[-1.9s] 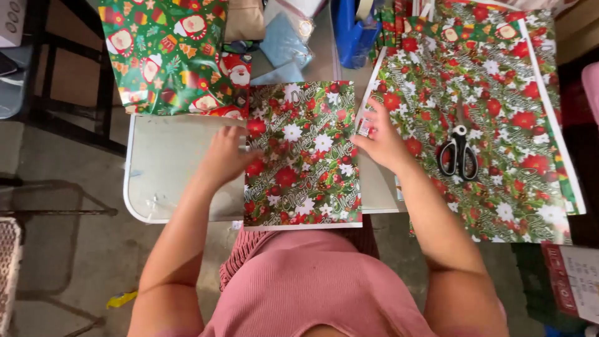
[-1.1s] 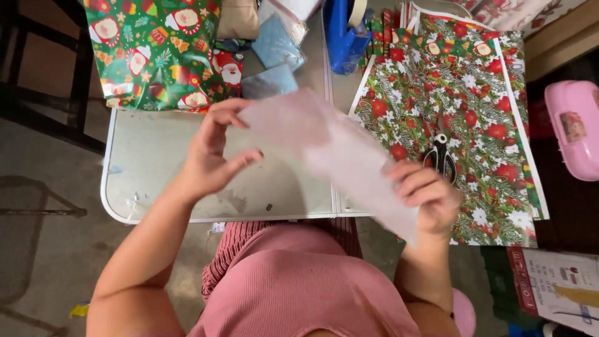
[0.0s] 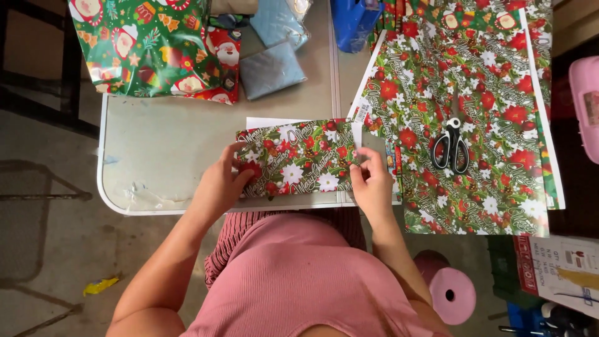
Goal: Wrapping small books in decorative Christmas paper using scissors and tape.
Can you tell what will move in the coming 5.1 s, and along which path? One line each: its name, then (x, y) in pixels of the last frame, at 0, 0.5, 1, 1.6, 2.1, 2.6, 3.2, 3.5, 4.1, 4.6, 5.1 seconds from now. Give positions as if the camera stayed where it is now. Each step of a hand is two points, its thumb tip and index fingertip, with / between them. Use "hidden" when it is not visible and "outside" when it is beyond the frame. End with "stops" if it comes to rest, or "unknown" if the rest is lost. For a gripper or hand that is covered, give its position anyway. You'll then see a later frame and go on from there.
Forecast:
left hand: (252, 174)/(243, 145) (305, 154)/(304, 123) (299, 148)/(300, 126) (299, 144)/(302, 125) (299, 144)/(302, 126) (300, 144)/(300, 125) (315, 179)/(303, 141) (311, 205)/(301, 142) (264, 214)/(248, 147) (262, 219)/(251, 148) (294, 171)/(286, 124)
right hand: (354, 167)/(359, 152) (352, 171)/(347, 164) (356, 169)/(349, 163) (359, 167)/(351, 161) (360, 167)/(352, 162) (357, 168)/(351, 161) (305, 162)/(313, 143) (314, 197)/(309, 147) (345, 198)/(339, 146) (364, 195)/(361, 150) (354, 176)/(364, 151)

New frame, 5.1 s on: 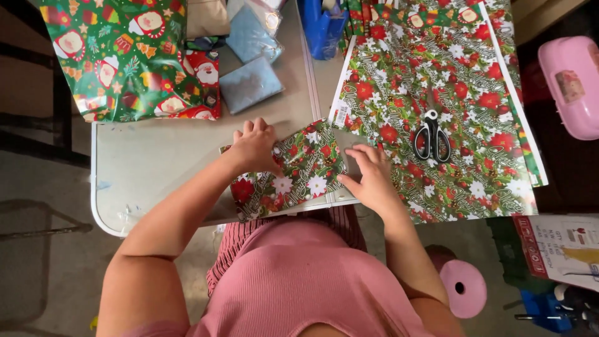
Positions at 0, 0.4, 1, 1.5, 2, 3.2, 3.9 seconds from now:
poinsettia wrapping paper piece: (285, 171) (297, 160) (323, 107) (328, 124) (328, 126) (346, 116) (331, 150)
left hand: (283, 180)/(270, 136) (283, 149)/(286, 127) (289, 106)/(291, 101) (296, 112)/(296, 106) (302, 130)/(295, 119) (311, 108)/(302, 50) (316, 128)/(327, 100)
right hand: (341, 178)/(347, 152) (351, 157)/(353, 145) (343, 154)/(343, 160) (338, 157)/(342, 147) (336, 160)/(341, 149) (388, 149)/(402, 168) (427, 146)/(444, 130)

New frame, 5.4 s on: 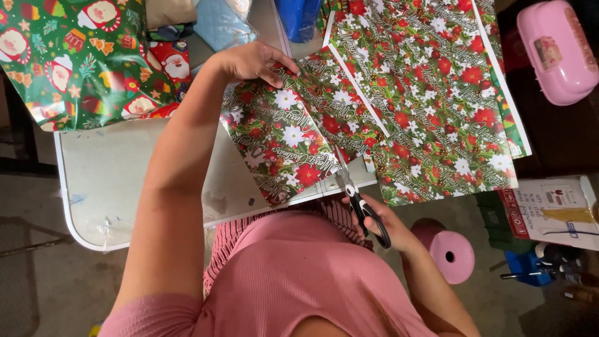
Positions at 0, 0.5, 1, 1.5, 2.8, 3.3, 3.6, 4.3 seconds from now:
black and white scissors: (354, 195) (352, 194) (350, 194) (348, 196) (343, 196) stops
left hand: (280, 87)/(296, 73) (281, 90)/(296, 74) (279, 89)/(296, 75) (278, 91)/(295, 77) (281, 95)/(301, 83) (283, 96)/(302, 82) (287, 100)/(306, 86) (286, 99)/(307, 84)
right hand: (365, 220)/(344, 202) (364, 219)/(343, 202) (362, 218)/(342, 202) (355, 217)/(342, 202) (346, 207)/(332, 199) (341, 205)/(329, 199) (340, 202)/(334, 207) (338, 201)/(341, 196)

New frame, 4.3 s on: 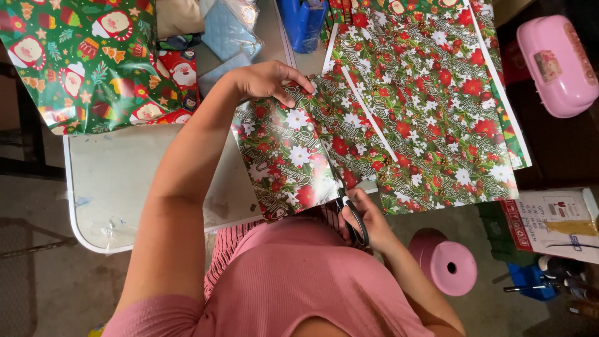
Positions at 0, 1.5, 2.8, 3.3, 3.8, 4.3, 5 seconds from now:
poinsettia wrapping paper piece: (314, 141) (317, 147) (320, 153) (323, 153) (322, 154) (319, 156) (312, 159)
black and white scissors: (344, 199) (342, 192) (338, 179) (336, 174) (335, 168) (331, 163) (329, 159)
left hand: (293, 106)/(313, 92) (300, 118)/(321, 97) (305, 124)/(328, 102) (309, 125)/(332, 106) (310, 126)/(334, 106) (312, 117)/(331, 100) (311, 116)/(329, 97)
right hand: (342, 207)/(345, 203) (338, 199)/(337, 201) (336, 188)/(338, 191) (334, 184)/(338, 187) (332, 178)/(336, 180) (329, 177)/(332, 177) (324, 170)/(325, 170)

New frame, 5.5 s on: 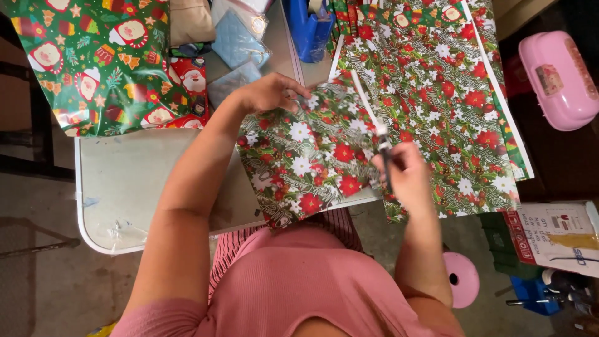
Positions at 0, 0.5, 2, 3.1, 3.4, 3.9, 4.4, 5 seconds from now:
poinsettia wrapping paper piece: (285, 168) (298, 171) (304, 199) stops
small poinsettia wrapping paper piece: (348, 140) (358, 132) (352, 65) (373, 75) (383, 76) (388, 98) (338, 104) (279, 168)
black and white scissors: (384, 142) (420, 129) (420, 129) (423, 124) (467, 127) (449, 135) stops
poinsettia wrapping paper sheet: (402, 86) (402, 86) (402, 86) (410, 103) (424, 116) (415, 138) (389, 132) (377, 82)
left hand: (298, 111)/(312, 96) (313, 114)/(328, 109) (302, 112)/(310, 76) (357, 116)/(355, 113) (354, 109)/(351, 102) (349, 123)/(349, 121) (289, 148)/(296, 135) (304, 124)/(292, 93)
right hand: (374, 158)/(388, 155) (351, 128)/(382, 87) (357, 100)/(355, 97) (412, 125)/(424, 103) (459, 117)/(470, 96) (455, 112)/(455, 101) (430, 126)/(433, 128) (415, 127)/(420, 119)

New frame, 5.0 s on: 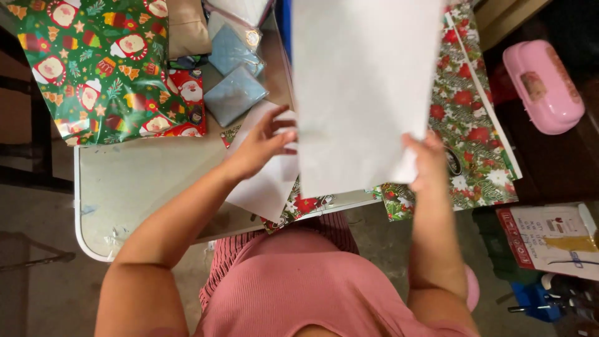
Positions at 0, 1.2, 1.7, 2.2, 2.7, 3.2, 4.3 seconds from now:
poinsettia wrapping paper sheet: (363, 94) (303, 156) (289, 150) (284, 168) (278, 166) stops
left hand: (295, 134)/(285, 105) (263, 193)/(266, 189) (253, 173)/(252, 172) (235, 173)/(222, 161) (232, 180)/(232, 165) (233, 173)/(233, 163) (231, 171)/(232, 161)
right hand: (403, 135)/(408, 128) (356, 190)/(356, 188) (344, 183)/(366, 151) (332, 190)/(336, 181) (330, 171)/(328, 160) (328, 167)/(325, 158) (327, 165)/(323, 155)

